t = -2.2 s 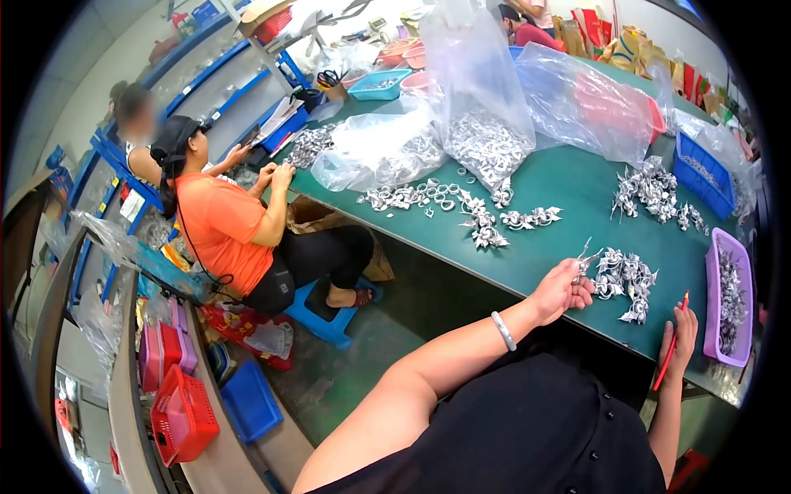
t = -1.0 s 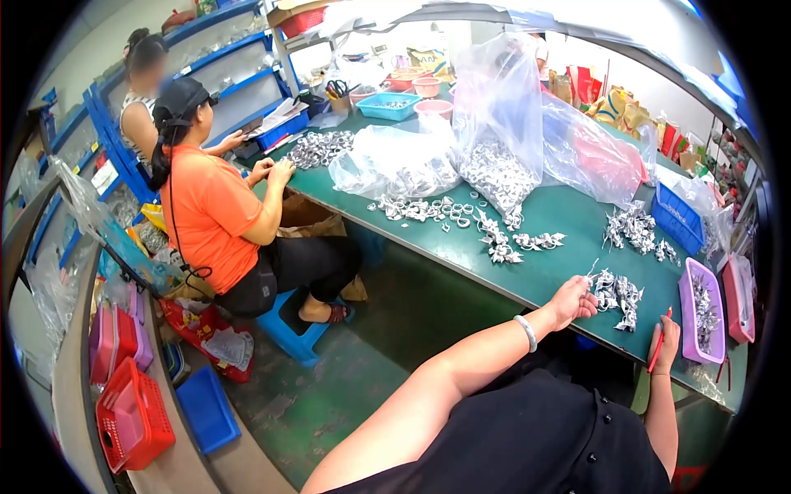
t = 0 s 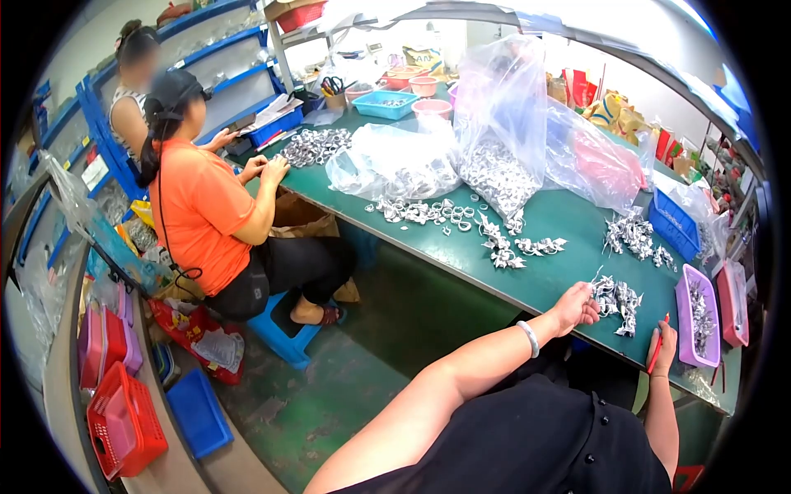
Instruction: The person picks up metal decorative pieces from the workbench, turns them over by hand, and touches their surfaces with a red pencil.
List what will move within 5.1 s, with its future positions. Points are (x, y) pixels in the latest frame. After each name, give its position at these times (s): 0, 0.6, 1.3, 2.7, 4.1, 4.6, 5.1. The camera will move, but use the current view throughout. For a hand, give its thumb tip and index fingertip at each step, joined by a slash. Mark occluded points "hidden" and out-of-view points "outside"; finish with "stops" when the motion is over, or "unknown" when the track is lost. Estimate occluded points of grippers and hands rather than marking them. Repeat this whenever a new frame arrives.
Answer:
red pencil: (659, 345) (660, 346) (659, 347) (660, 268) (658, 280) stops
right hand: (659, 332)/(662, 323) (660, 332)/(663, 323) (659, 332)/(663, 323) (651, 254)/(639, 259) (648, 268)/(638, 272) stops

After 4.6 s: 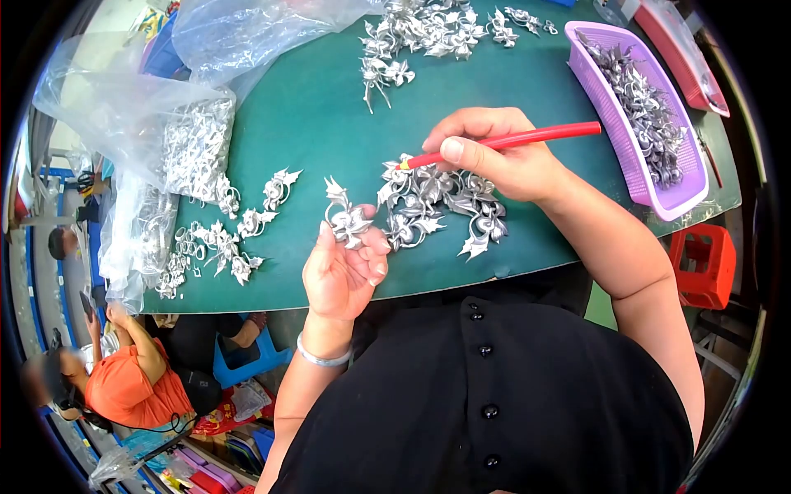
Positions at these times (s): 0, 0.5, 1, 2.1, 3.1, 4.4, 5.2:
red pencil: (498, 143) (498, 145) (498, 149) (502, 156) (497, 164) (506, 150) (500, 154)
silver metal flower ornament: (347, 219) (360, 222) hidden (369, 224) (384, 207) (405, 189) (411, 197)
left hand: (316, 222)/(367, 209) (336, 231)/(374, 210) unknown
right hand: (442, 150)/(431, 152) (441, 153)/(430, 155) (439, 159)/(431, 161) (439, 171)/(428, 170) (439, 168)/(421, 156) (447, 161)/(431, 145) (444, 169)/(425, 149)

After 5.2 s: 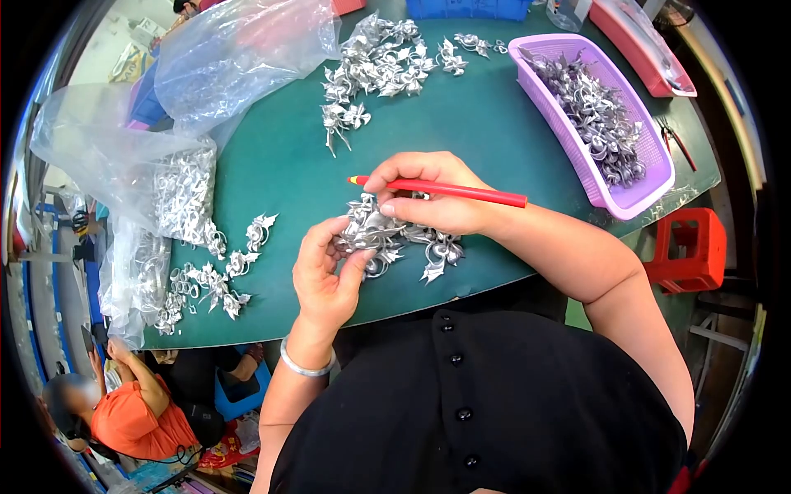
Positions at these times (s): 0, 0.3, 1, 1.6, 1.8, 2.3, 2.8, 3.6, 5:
red pencil: (439, 188) (439, 193) (435, 206) (444, 183) (445, 185) (444, 191) stops
left hand: (368, 254)/(343, 217) (368, 253)/(352, 223) (365, 252)/(351, 219) (370, 248)/(337, 216) (370, 247)/(336, 216) (366, 248)/(344, 224) (365, 255)/(381, 247) (357, 256)/(339, 219) (359, 250)/(342, 206)

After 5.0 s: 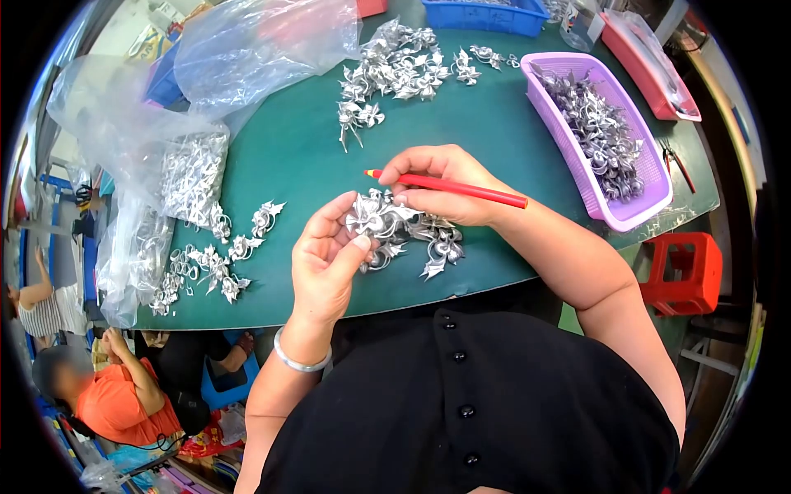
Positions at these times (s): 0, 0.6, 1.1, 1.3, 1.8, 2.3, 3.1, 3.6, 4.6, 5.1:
red pencil: (447, 186) (449, 181) (446, 177) (445, 182) (442, 194) (441, 192) (451, 203) (456, 200) (457, 208) (460, 201)
silver metal flower ornament: (376, 216) (376, 215) (370, 208) (368, 209) (370, 218) (368, 220) (393, 237) (397, 238) (400, 243) (402, 242)
left hand: (366, 238)/(353, 196) (347, 233)/(352, 197) (345, 224)/(355, 198) (345, 223)/(356, 198) (344, 225)/(347, 192) (340, 224)/(338, 193) (378, 230)/(386, 219) (386, 227)/(392, 223) stops
right hand: (401, 200)/(386, 186) (400, 194)/(386, 183) (402, 194)/(384, 177) (402, 205)/(383, 179) (401, 219)/(377, 185) (402, 215)/(380, 184) (401, 212)/(385, 193) (400, 208)/(389, 190) (397, 213)/(390, 191) (400, 206)/(391, 188)

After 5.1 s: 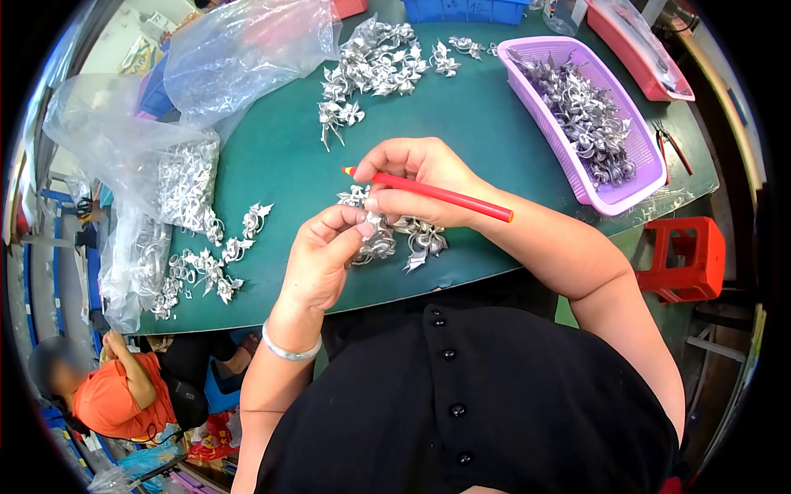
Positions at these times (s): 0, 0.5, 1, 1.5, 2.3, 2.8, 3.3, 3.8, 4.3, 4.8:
red pencil: (430, 191) (441, 161) (419, 181) (407, 197) (442, 229) (486, 280) (510, 320) (481, 315) (493, 305) (636, 126)
silver metal flower ornament: (376, 236) (368, 214) (358, 228) (353, 236) (360, 255) (377, 306) (403, 346) (396, 345) (418, 325) hidden
left hand: (363, 223)/(369, 220) (369, 235)/(366, 200) (348, 240)/(355, 213) (353, 252)/(350, 224) (355, 269)/(346, 234) (371, 310)/(335, 262) (398, 360)/(359, 283) (395, 359)/(369, 290) (413, 339)/(401, 286) (324, 242)/(311, 213)
right hand: (369, 200)/(361, 183) (380, 167)/(374, 152) (375, 199)/(354, 180) (366, 214)/(343, 191) (386, 232)/(371, 215) (421, 281)/(404, 262) (444, 324)/(430, 300) (430, 325)/(406, 306) (447, 312)/(430, 301) (621, 98)/(619, 77)

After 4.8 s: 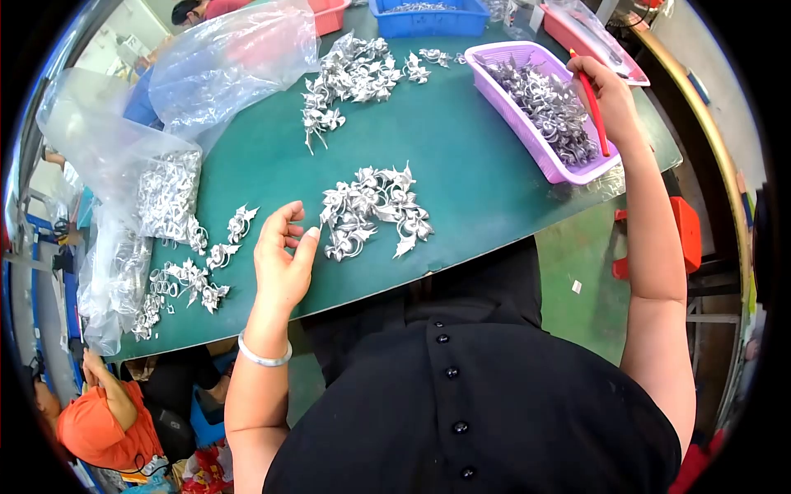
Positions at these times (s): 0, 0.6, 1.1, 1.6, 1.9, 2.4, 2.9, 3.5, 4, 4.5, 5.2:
red pencil: (592, 103) (409, 165) (424, 132) (411, 113) (418, 111) (417, 114) (419, 118) (417, 119) (417, 125) (419, 123) (405, 139)
silver metal flower ornament: (371, 180) (371, 180) (369, 151) (343, 133) (350, 142) (346, 148) (345, 147) (346, 146) (346, 146) (342, 146) (338, 155)
left hand: (315, 235)/(300, 207) (328, 221)/(319, 217) (324, 212)/(316, 205) (320, 130)/(331, 129) (326, 139)/(334, 137) (319, 144)/(327, 144) (318, 143)/(329, 140) (314, 143)/(330, 139) (320, 146)/(329, 140) (320, 147)/(323, 138) (328, 147)/(336, 136)
right hand: (575, 81)/(573, 63) (392, 172)/(386, 156) (393, 137)/(392, 125) (370, 117)/(372, 103) (374, 117)/(374, 105) (376, 123)/(372, 112) (375, 123)/(373, 106) (376, 123)/(372, 107) (375, 126)/(371, 110) (377, 122)/(371, 106) (369, 139)/(365, 123)

